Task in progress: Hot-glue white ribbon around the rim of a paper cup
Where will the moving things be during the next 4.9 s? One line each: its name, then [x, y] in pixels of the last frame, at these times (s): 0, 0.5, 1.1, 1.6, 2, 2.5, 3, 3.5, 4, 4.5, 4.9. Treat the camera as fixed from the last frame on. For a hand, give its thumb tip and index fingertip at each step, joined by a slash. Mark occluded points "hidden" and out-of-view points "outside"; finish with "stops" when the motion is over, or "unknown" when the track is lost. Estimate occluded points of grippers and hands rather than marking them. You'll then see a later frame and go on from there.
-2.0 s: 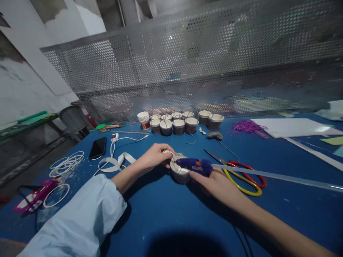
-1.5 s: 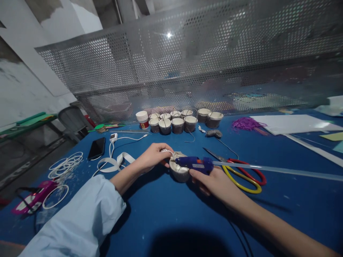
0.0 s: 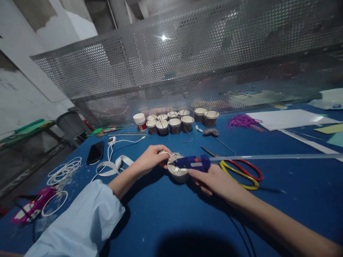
blue hot glue gun: [194, 163] [194, 163] [215, 155] [211, 160] [209, 164] [205, 159] stops
paper cup with white inside: [178, 172] [179, 172] [180, 170] [180, 170] [179, 168] [175, 179] [171, 182] [172, 181] [172, 183] stops
white printed ribbon: [117, 166] [117, 166] [116, 166] [113, 170] [112, 171] stops
left hand: [171, 156]/[172, 157] [171, 157]/[173, 157] [169, 165]/[171, 156] [167, 183]/[163, 161] [179, 179]/[167, 150] [167, 187]/[171, 153] [161, 190]/[170, 156] [164, 168]/[168, 158] [165, 167]/[168, 156] [164, 172]/[169, 158] [166, 171]/[170, 157]
right hand: [187, 169]/[196, 180] [189, 171]/[196, 180] [204, 162]/[208, 171] unknown

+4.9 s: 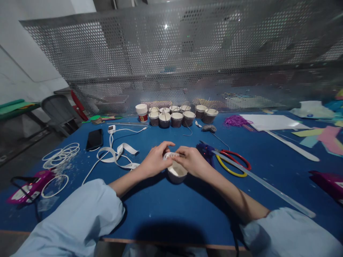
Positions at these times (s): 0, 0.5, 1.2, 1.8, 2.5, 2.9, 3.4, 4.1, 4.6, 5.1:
white printed ribbon: [117, 156] [117, 156] [118, 157] [120, 160] [120, 161] [117, 160] [118, 160] [117, 155] [123, 159] [123, 159]
left hand: [171, 159]/[175, 147] [171, 160]/[175, 148] [172, 160]/[176, 149] [174, 159]/[174, 149] [169, 157]/[170, 149] [171, 160]/[173, 151] [174, 159]/[173, 151] [148, 164]/[149, 167] [162, 144]/[165, 143] [150, 162]/[150, 155]
right hand: [174, 157]/[174, 161] [173, 159]/[173, 162] [179, 161]/[179, 163] [182, 161]/[179, 165] [184, 153]/[183, 165] [181, 160]/[185, 167] [186, 153]/[185, 165] [193, 164]/[188, 163] [192, 165]/[188, 161] [181, 160]/[178, 163]

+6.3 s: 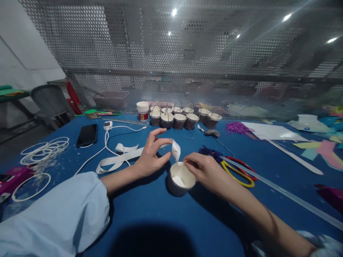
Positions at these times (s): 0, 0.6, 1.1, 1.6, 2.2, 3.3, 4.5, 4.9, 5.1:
blue hot glue gun: [211, 153] [211, 153] [211, 153] [211, 153] [215, 157] [192, 194] [192, 190] [198, 188] [197, 187]
white printed ribbon: [124, 157] [135, 175] [120, 163] [120, 164] [120, 163] [119, 165] [117, 167] stops
left hand: [168, 152]/[172, 144] [172, 168]/[171, 164] [180, 161]/[180, 168] [181, 160]/[176, 164] [174, 159]/[171, 164] [182, 156]/[174, 164] stops
right hand: [186, 163]/[181, 167] [187, 163]/[182, 165] [183, 161]/[179, 167] [223, 174]/[225, 177] [210, 161]/[212, 166] [195, 204]/[187, 193] [194, 199]/[190, 195] [195, 194]/[194, 197] [197, 195]/[194, 194]

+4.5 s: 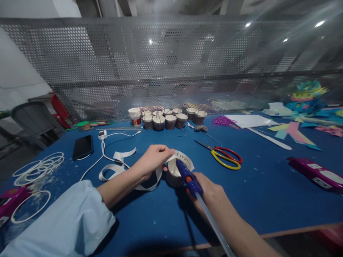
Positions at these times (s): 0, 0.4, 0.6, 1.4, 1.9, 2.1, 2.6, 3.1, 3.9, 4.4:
blue hot glue gun: [189, 179] [193, 176] [193, 176] [199, 174] [197, 175] [199, 173] [201, 172] [219, 177] [202, 170] [203, 172]
right hand: [192, 187]/[188, 185] [192, 182]/[191, 184] [193, 182]/[191, 183] [192, 175]/[196, 185] [189, 178]/[192, 185] [190, 175]/[194, 187] [187, 177]/[198, 194] [199, 181]/[209, 201] [187, 176]/[198, 194] [187, 180]/[197, 193]

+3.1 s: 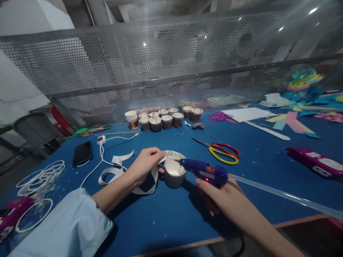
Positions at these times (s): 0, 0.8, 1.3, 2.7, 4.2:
blue hot glue gun: [207, 172] [192, 167] [193, 169] hidden [209, 155]
left hand: [170, 152]/[163, 160] [169, 153]/[163, 159] [169, 154]/[163, 161] [169, 161]/[164, 166] [168, 160]/[163, 165]
right hand: [195, 178]/[206, 197] [183, 174]/[194, 191] [182, 178]/[193, 191] unknown

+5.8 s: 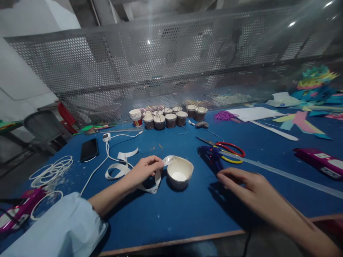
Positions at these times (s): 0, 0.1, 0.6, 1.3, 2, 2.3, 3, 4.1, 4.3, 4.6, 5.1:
blue hot glue gun: [213, 155] [213, 155] [214, 153] [210, 172] [198, 174] [197, 172] [197, 170] [198, 168] [199, 168] [201, 168] [209, 177]
left hand: [165, 163]/[164, 167] [163, 168]/[165, 167] [163, 165]/[159, 167] [171, 157]/[165, 161] [172, 153]/[165, 159] stops
right hand: [218, 174]/[217, 179] [221, 169]/[228, 174] [209, 159]/[211, 163] [203, 177]/[206, 182] [193, 179]/[196, 185] [192, 177]/[192, 180] [190, 173]/[193, 182] [191, 170]/[192, 182] [189, 171]/[200, 188] [192, 171]/[203, 188] [203, 183]/[207, 191]

